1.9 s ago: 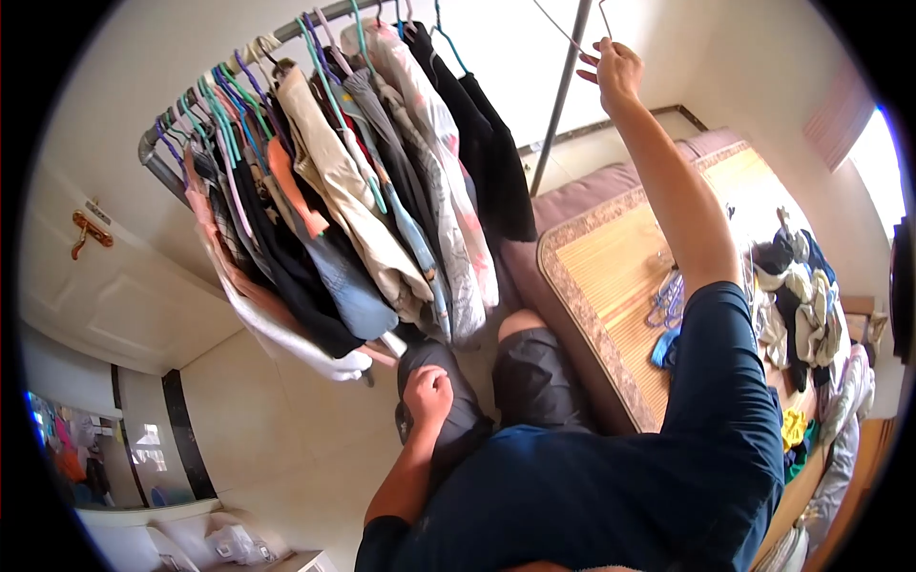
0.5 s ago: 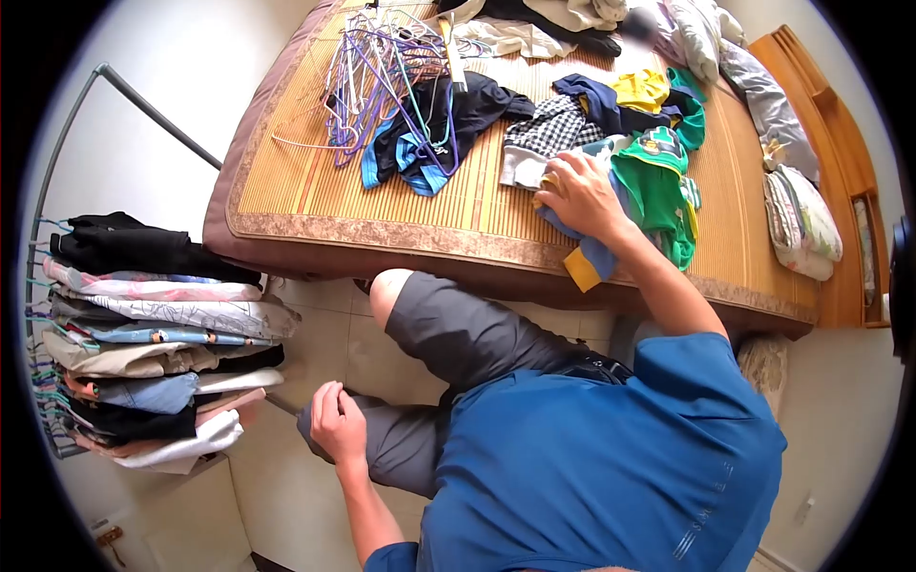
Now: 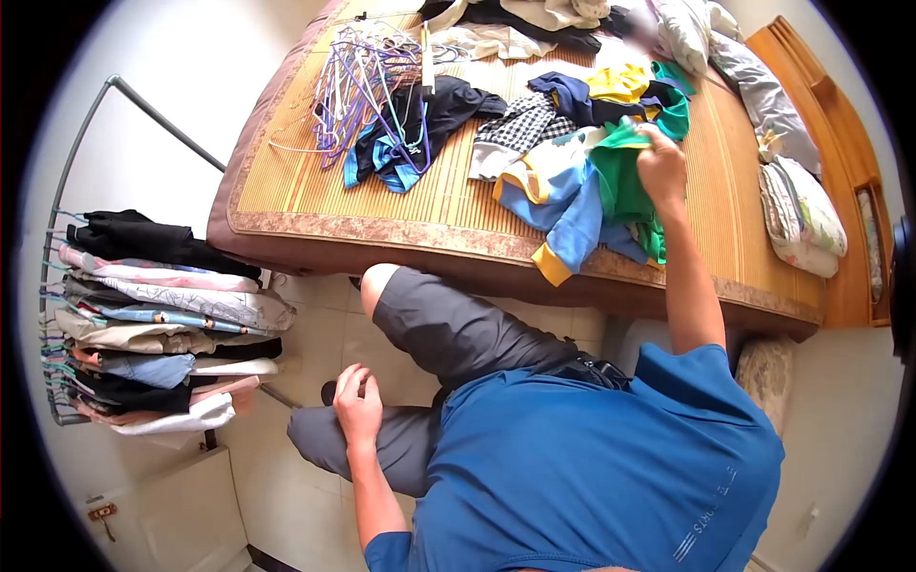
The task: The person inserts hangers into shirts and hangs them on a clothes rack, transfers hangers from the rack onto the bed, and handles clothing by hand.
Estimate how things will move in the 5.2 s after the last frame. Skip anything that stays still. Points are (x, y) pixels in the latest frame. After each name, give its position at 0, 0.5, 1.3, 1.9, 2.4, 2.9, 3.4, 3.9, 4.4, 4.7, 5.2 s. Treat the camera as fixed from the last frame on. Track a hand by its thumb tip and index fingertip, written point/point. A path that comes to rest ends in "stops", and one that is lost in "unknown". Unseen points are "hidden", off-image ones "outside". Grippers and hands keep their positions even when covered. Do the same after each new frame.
green and grey zip jacket: (627, 179) (343, 261) (239, 444) (226, 414) (248, 428) (280, 421) (223, 419) (125, 331) (260, 422) (249, 444) (241, 435)
left hand: (369, 377)/(365, 369) (294, 394)/(306, 365) (259, 442)/(248, 424) (207, 474)/(205, 459) (293, 458)/(286, 458) (305, 360)/(299, 362) (190, 416)/(187, 395) (78, 428)/(63, 385) (307, 470)/(306, 449) (281, 462)/(280, 441) (278, 450)/(276, 430)
right hand: (651, 140)/(644, 125) (364, 406)/(335, 414) (294, 370)/(280, 365) (198, 300)/(193, 292) (364, 388)/(367, 383) (364, 400)/(365, 395) (263, 406)/(249, 376) (49, 280)/(38, 285) (319, 397)/(312, 395) (300, 406)/(293, 399) (286, 416)/(301, 415)

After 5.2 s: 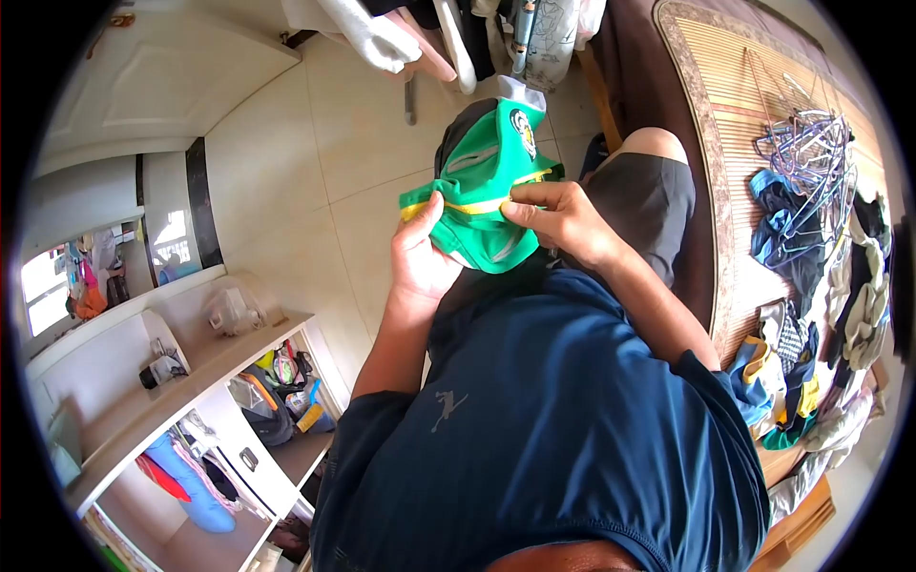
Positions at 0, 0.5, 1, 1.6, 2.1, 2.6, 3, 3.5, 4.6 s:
green and grey zip jacket: (487, 189) (505, 181) (522, 175) (492, 154) (461, 181) (527, 165) (548, 156) (558, 156) (574, 155)
yellow wooden hanger: hidden hidden hidden (852, 255) (852, 255) (852, 255) (852, 255) (845, 246) (851, 298)
left hand: (426, 194)/(455, 178) (445, 192)/(470, 175) (451, 187)/(475, 171) (274, 164)/(308, 131) (310, 195)/(329, 192) (355, 178)/(346, 172) (544, 202)/(543, 176) (529, 157)/(524, 154) (567, 182)/(554, 176)
right hand: (506, 204)/(502, 211) (530, 199)/(530, 206) (535, 201)/(536, 214) (594, 123)/(594, 127) (529, 179)/(535, 181) (536, 206)/(537, 207) (706, 193)/(704, 187) (818, 270)/(835, 268) (797, 233)/(810, 240)

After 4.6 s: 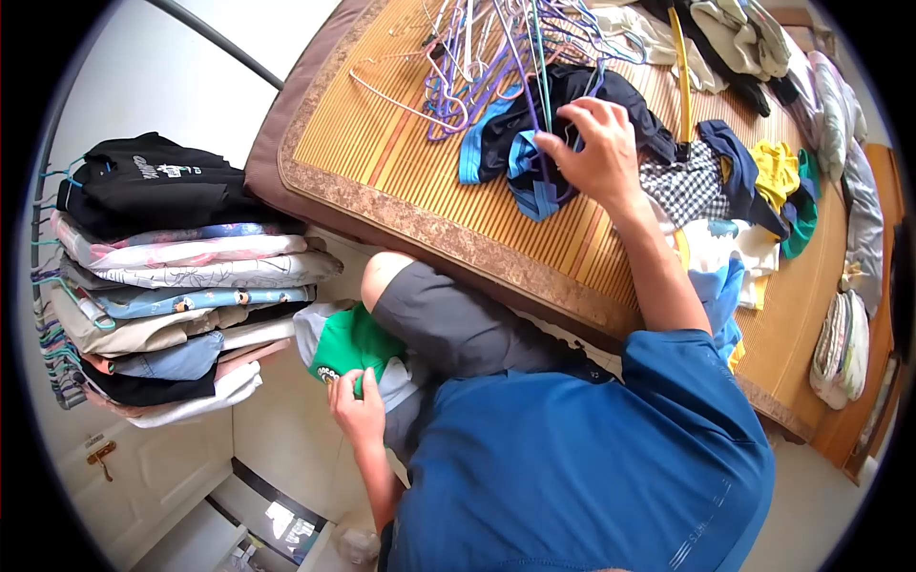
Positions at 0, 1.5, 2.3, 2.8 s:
green and grey zip jacket: (353, 350) (351, 343) (343, 361) (334, 380)
purple plastic hanger: (547, 126) (679, 109) stops
teal wire hanger: (542, 79) (621, 102) stops
white wire hanger: hidden (605, 38) (574, 43) (569, 61)
left hand: (367, 371)/(359, 375) (372, 365)/(367, 370) (363, 390)/(353, 379) (333, 399)/(328, 401)
right hand: (546, 135)/(568, 113) (640, 117)/(662, 105) (534, 79)/(551, 88) (550, 97)/(550, 104)

